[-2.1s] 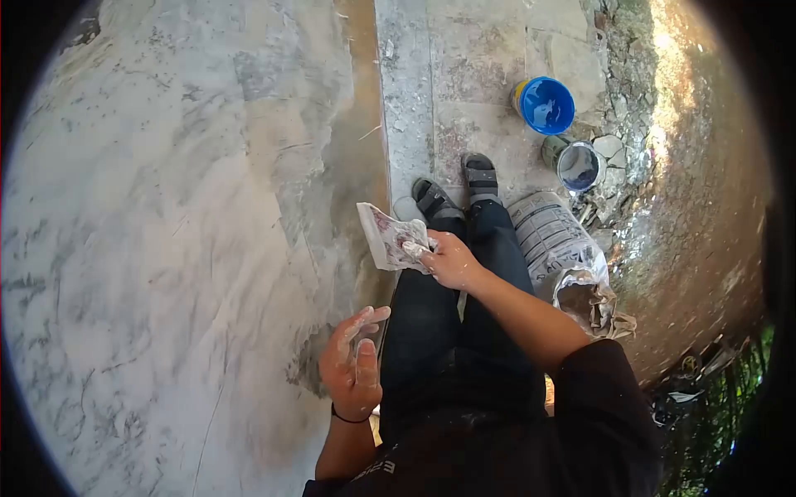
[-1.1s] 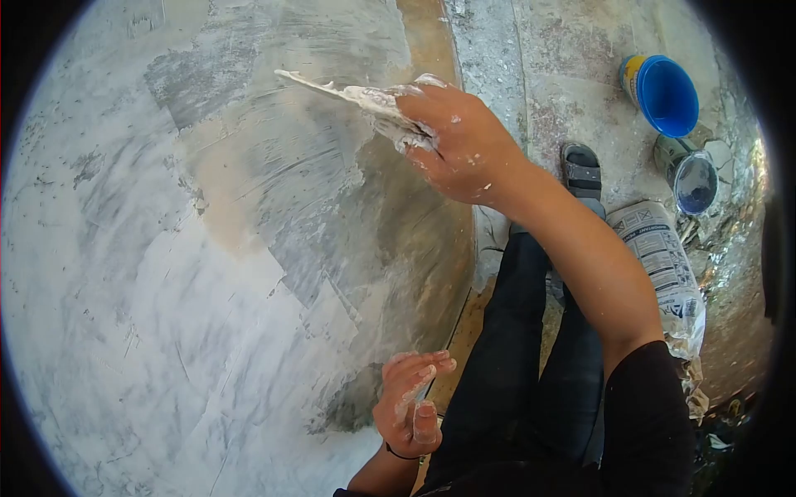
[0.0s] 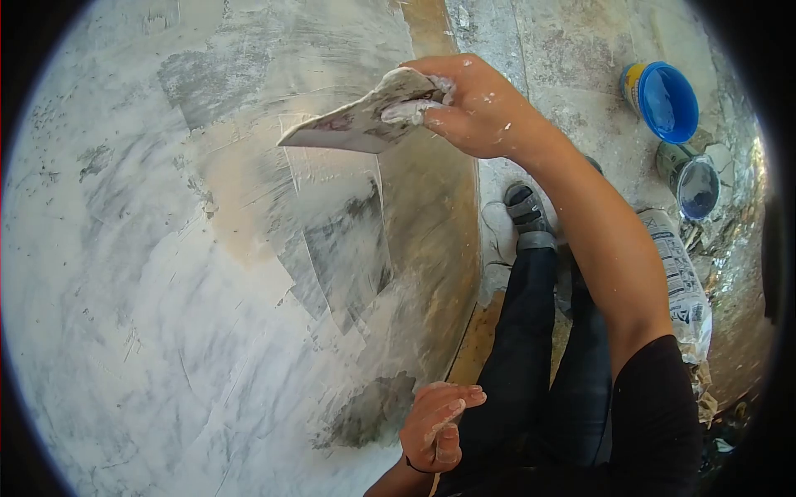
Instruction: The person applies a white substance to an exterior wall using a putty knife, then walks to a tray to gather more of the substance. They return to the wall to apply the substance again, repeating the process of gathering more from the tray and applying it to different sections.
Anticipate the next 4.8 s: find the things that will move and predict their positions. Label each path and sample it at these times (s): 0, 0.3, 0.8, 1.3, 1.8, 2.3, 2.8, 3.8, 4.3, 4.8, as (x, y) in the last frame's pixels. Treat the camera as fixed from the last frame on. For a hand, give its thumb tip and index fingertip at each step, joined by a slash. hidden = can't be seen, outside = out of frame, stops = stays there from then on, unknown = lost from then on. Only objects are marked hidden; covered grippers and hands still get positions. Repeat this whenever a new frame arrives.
plaster-covered wide putty knife: (361, 121) (329, 176) (398, 341) (392, 200) (376, 344) (367, 288) (413, 172) (384, 278) (372, 289) (396, 326)
left hand: (452, 425)/(458, 398) (459, 424)/(458, 396) (463, 432)/(467, 404) (459, 432)/(465, 409) (465, 437)/(473, 419) (448, 433)/(458, 417) (457, 430)/(465, 407) (471, 437)/(480, 419) (474, 426)/(481, 410) (470, 436)/(478, 421)
right hand: (421, 128)/(384, 99) (363, 219)/(351, 203) (433, 361)/(419, 351) (434, 226)/(410, 200) (403, 373)/(395, 365) (388, 259)/(380, 252) (448, 197)/(440, 164) (411, 269)/(403, 254) (397, 327)/(388, 313) (426, 331)/(412, 319)

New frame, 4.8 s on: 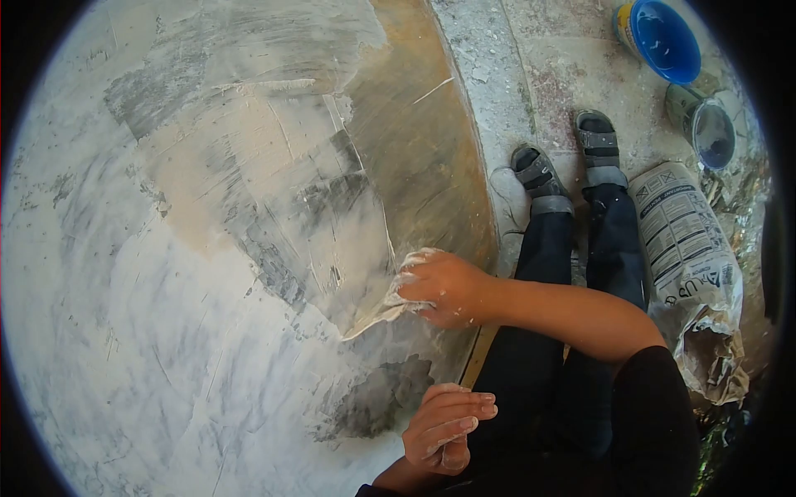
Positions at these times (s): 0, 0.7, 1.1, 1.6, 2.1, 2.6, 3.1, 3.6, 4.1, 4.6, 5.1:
plaster-covered wide putty knife: (386, 308) (362, 242) (387, 319) (343, 176) (372, 242) (404, 290) (429, 91) (417, 267) (400, 181) (384, 125) (422, 249)
left hand: (461, 434)/(470, 416) (468, 426)/(476, 405) (478, 427)/(487, 406) (469, 425)/(479, 418) (485, 419)/(493, 396) (489, 406)/(497, 384) (487, 383)/(494, 362) (484, 369)/(485, 335) (484, 356)/(486, 326) (481, 360)/(489, 331) (497, 351)/(505, 324)
right hand: (421, 311)/(401, 298) (398, 284)/(388, 269) (431, 330)/(413, 320) (370, 144)/(343, 117) (399, 285)/(385, 273) (439, 288)/(425, 281) (437, 119)/(433, 97) (452, 293)/(443, 282) (421, 171)/(408, 150) (411, 167)/(406, 148) (454, 258)/(441, 244)

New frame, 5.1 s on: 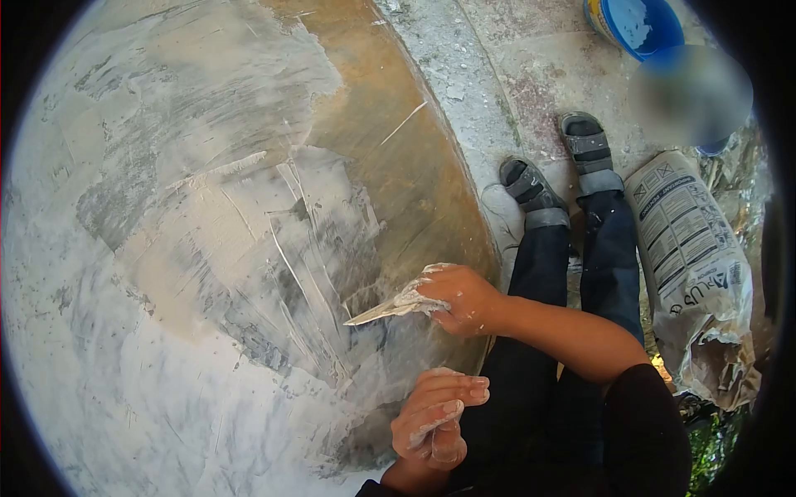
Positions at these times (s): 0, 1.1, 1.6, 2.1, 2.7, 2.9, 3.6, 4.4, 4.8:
plaster-covered wide putty knife: (396, 306) (317, 206) (385, 335) (318, 140) hidden hidden hidden hidden hidden
left hand: (450, 423)/(455, 401) (443, 401)/(448, 378) (423, 428)/(431, 416) (378, 415)/(370, 399) unknown
right hand: (430, 310)/(413, 299) (344, 251)/(341, 246) (422, 337)/(399, 323) (331, 188)/(329, 165) unknown

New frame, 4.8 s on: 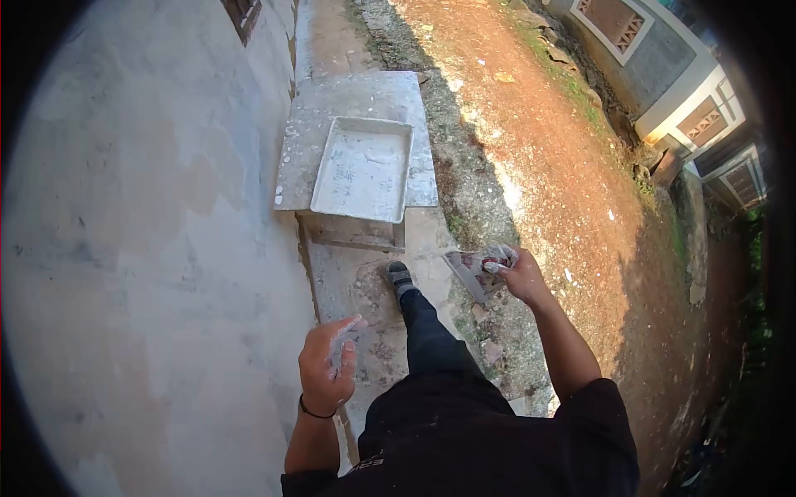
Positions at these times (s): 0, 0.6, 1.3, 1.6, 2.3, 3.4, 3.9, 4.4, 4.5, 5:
plaster-covered wide putty knife: (478, 270) (370, 131) (371, 138) (368, 138) (365, 135) (371, 140) (373, 140) (382, 142) (379, 144) (399, 131)
left hand: (343, 342)/(350, 319) (352, 193)/(356, 191) (340, 172)/(345, 170) (338, 168)/(344, 165) (337, 174)/(344, 167) (340, 141)/(345, 136) (347, 144)/(353, 139) stops
right hand: (492, 269)/(490, 255) (381, 132)/(376, 128) (377, 144)/(373, 141) (372, 146)/(367, 142) (369, 141)/(365, 139) (372, 149)/(368, 145) (374, 147)/(372, 145) (382, 152)/(379, 148) (380, 154)/(377, 150) (399, 141)/(398, 128)

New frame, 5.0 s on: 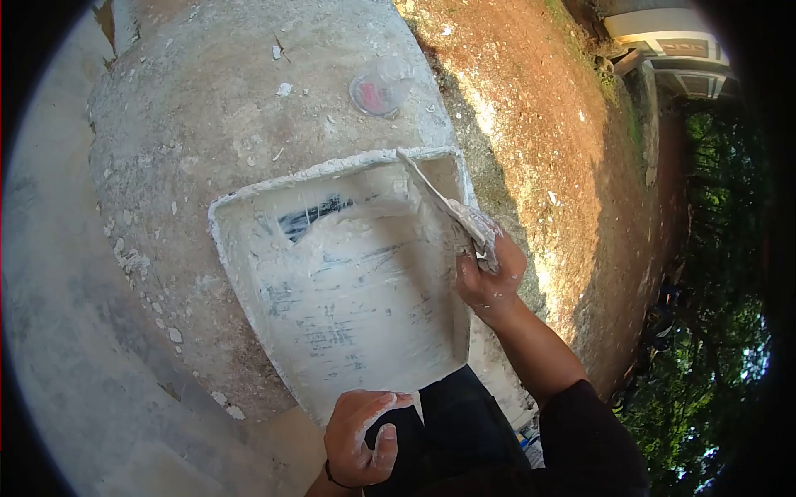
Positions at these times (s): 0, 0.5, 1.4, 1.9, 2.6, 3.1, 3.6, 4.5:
plaster-covered wide putty knife: (458, 215) (452, 216) (461, 217) (355, 217) (345, 232) (344, 251) (384, 303) hidden
left hand: (388, 422)/(386, 394) (390, 422)/(388, 396) (393, 416)/(392, 391) (385, 426)/(381, 400) (363, 442)/(357, 419) (350, 457)/(338, 432) (375, 496)/(357, 481) outside
right hand: (466, 251)/(462, 216) (461, 250)/(460, 215) (471, 252)/(471, 216) (392, 236)/(371, 224) (391, 246)/(371, 239) (391, 252)/(367, 234) (402, 285)/(380, 264) unknown

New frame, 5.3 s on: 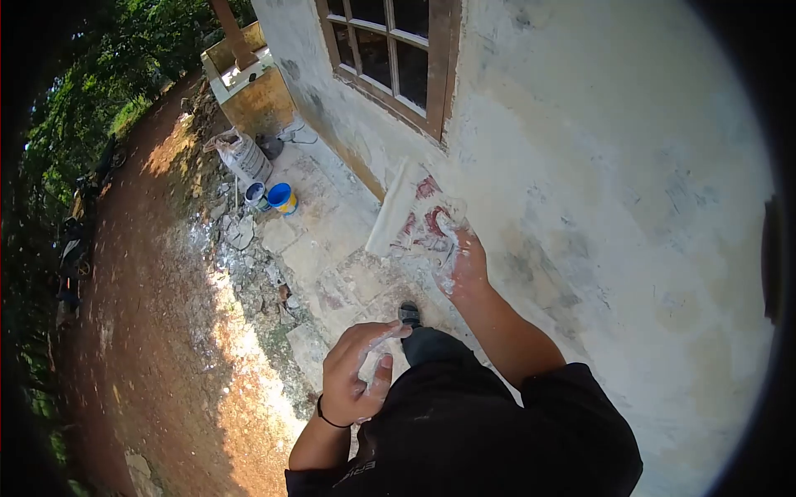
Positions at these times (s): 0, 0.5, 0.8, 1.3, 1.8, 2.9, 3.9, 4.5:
plaster-covered wide putty knife: (413, 217) (282, 134) (267, 119) (254, 103) (269, 76) (268, 74) (311, 104) (297, 100)
left hand: (382, 353)/(388, 324) (342, 137)/(344, 107) (305, 138)/(312, 113) (250, 121)/(261, 103) (275, 80)/(284, 67) (209, 68)/(213, 63) (284, 125)/(287, 123) (275, 120)/(277, 118)
right hand: (443, 223)/(430, 206) (299, 130)/(303, 120) (275, 123)/(279, 114) (258, 108)/(266, 100) (271, 79)/(276, 75) (269, 70)/(272, 70) (311, 104)/(311, 99) (297, 99)/(295, 99)

